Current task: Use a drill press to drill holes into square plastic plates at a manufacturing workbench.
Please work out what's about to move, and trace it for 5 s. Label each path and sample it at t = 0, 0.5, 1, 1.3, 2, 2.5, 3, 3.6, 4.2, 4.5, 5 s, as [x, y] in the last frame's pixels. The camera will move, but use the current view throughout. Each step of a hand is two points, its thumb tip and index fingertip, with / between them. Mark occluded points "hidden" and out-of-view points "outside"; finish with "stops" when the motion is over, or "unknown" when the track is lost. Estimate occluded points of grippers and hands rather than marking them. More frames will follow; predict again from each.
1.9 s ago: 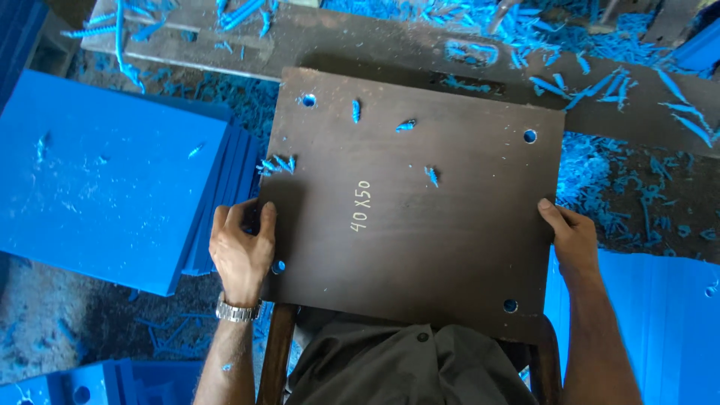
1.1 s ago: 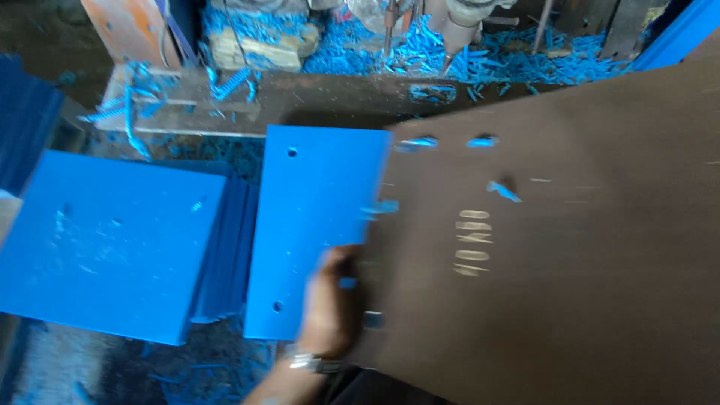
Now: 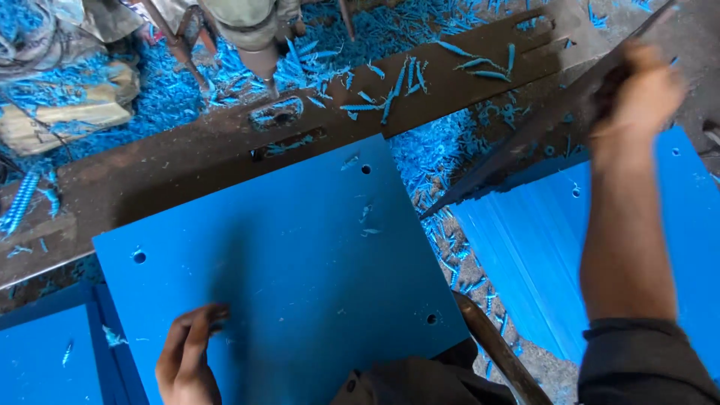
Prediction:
brown template board marked 40X50: [551, 129] [489, 149] [473, 143] [465, 132] stops
blue plastic plate: [287, 287] [287, 287] [287, 287] [287, 287] [284, 291] [306, 286] [465, 292] [539, 293] [635, 272] [653, 256] [653, 244]
left hand: [199, 319]/[213, 310] [231, 330]/[236, 322] [311, 314]/[300, 297] [431, 271]/[437, 232] [93, 343]/[89, 344] [166, 350]/[176, 349] [316, 251]/[310, 237] [488, 183]/[485, 193] [475, 180]/[475, 179] [461, 222]/[456, 219] [455, 226]/[446, 223]
right hand: [642, 40]/[636, 61] [524, 109]/[521, 118] [506, 103]/[495, 119] [446, 149]/[445, 161] [418, 200]/[415, 208] [426, 199]/[429, 203] [606, 291]/[600, 288] [642, 396]/[647, 383] [534, 299]/[566, 275] [529, 272]/[566, 235] [539, 240]/[580, 209]

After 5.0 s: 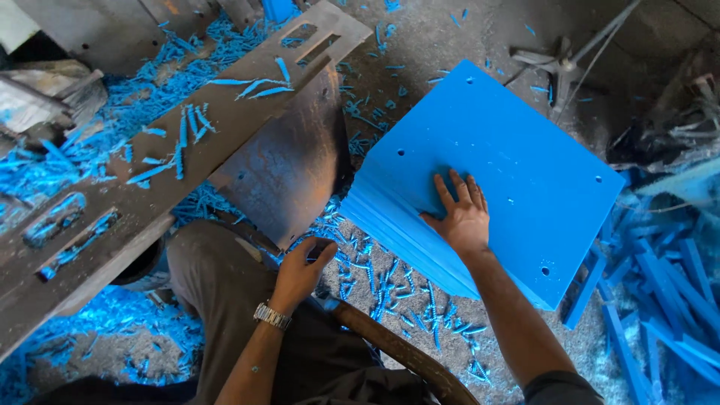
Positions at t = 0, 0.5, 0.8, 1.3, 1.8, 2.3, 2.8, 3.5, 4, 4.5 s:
brown template board marked 40X50: [283, 160] [283, 160] [283, 160] [283, 160] [283, 160] [283, 160] [283, 160] [283, 160] [283, 160] [315, 156]
blue plastic plate: [495, 180] [431, 210] stops
blue plastic plate: outside outside outside outside outside outside outside [181, 382] [217, 361] [210, 357]
left hand: [334, 247]/[332, 246] [231, 320]/[225, 309] outside outside outside outside outside outside outside outside
right hand: [423, 217]/[437, 175] [383, 225]/[391, 207] [203, 351]/[194, 341] outside outside outside [173, 344]/[184, 344] [319, 249]/[328, 241] [356, 268]/[362, 258] [318, 101]/[323, 120]

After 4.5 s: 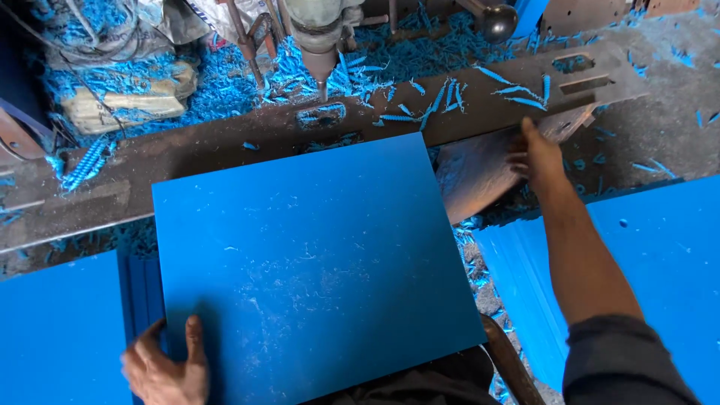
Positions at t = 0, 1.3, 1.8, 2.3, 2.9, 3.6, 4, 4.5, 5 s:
brown template board marked 40X50: [501, 166] hidden [626, 258] [424, 261] [338, 268] [328, 271] [319, 274] [310, 266] [326, 266]
left hand: [195, 320]/[159, 331] [503, 215]/[492, 230] [493, 234]/[487, 236] [234, 279]/[232, 271] [164, 312]/[166, 312] [171, 309]/[169, 305] [170, 309]/[163, 304] [151, 297]/[147, 310] [159, 322]/[157, 324]

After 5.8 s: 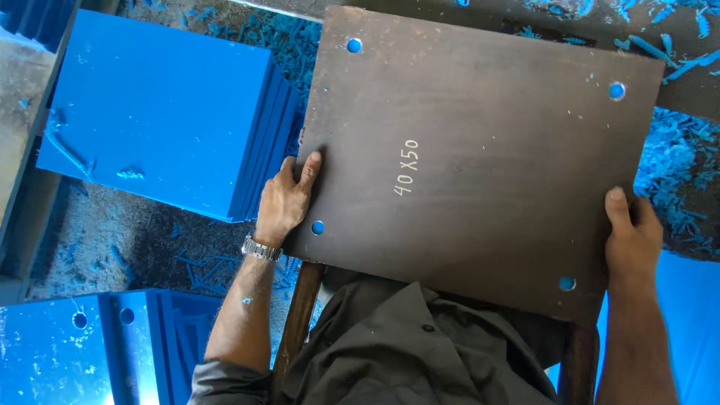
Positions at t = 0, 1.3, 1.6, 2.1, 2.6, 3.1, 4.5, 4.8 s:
brown template board marked 40X50: [470, 163] [459, 156] [463, 156] [460, 156] [464, 157] [462, 154] [466, 154] [446, 156]
left hand: [318, 158]/[299, 173] [317, 159]/[296, 176] [318, 158]/[299, 183] [313, 163]/[292, 172] [317, 159]/[300, 179] [312, 158]/[299, 181] [316, 158]/[297, 172] [301, 162]/[294, 159]
right hand: [616, 192]/[614, 191] [617, 181]/[608, 179] [621, 181]/[614, 178] [617, 181]/[613, 178] [619, 184]/[616, 177] [619, 181]/[613, 178] [624, 182]/[629, 178] [622, 180]/[620, 173]

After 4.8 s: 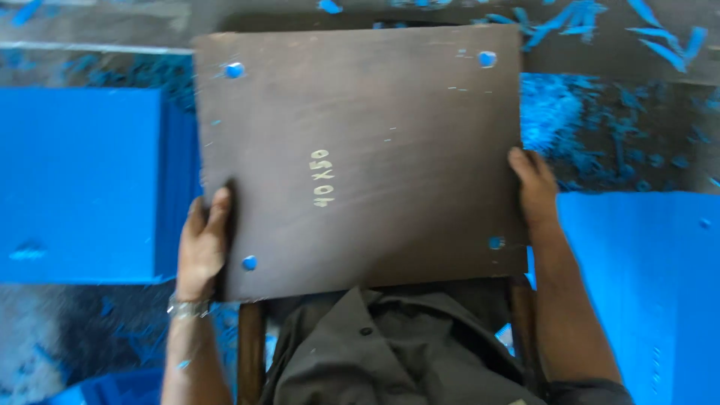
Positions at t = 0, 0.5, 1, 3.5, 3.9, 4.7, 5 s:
brown template board marked 40X50: [366, 163] [361, 174] [338, 168] [350, 106] [340, 114] [341, 119] [342, 121]
left hand: [222, 200]/[218, 198] [218, 190]/[206, 200] [196, 206]/[193, 216] [400, 123]/[374, 87] [383, 9]/outside [387, 11]/outside [388, 14]/outside
right hand: [519, 153]/[519, 147] [509, 158]/[500, 156] [484, 133]/[477, 133] unknown

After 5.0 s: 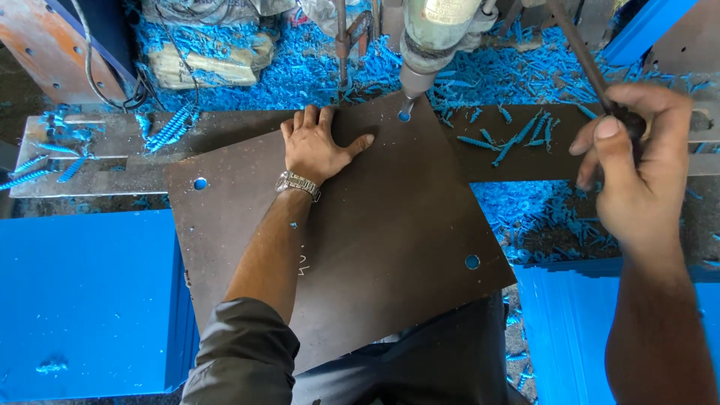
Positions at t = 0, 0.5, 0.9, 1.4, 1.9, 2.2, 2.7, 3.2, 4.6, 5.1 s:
drill press feed lever with black knob: [626, 126] [570, 144] [554, 148] [526, 149] [513, 140] [508, 133] [500, 124] [500, 117] [492, 101] [491, 85]
right hand: [604, 123]/[620, 104] [552, 147]/[561, 119] [537, 152]/[541, 131] [513, 150]/[516, 137] [503, 140]/[507, 135] [497, 135]/[502, 132] [488, 126]/[498, 123] [486, 117]/[505, 114] [478, 97]/[505, 86] [478, 82]/[514, 68]

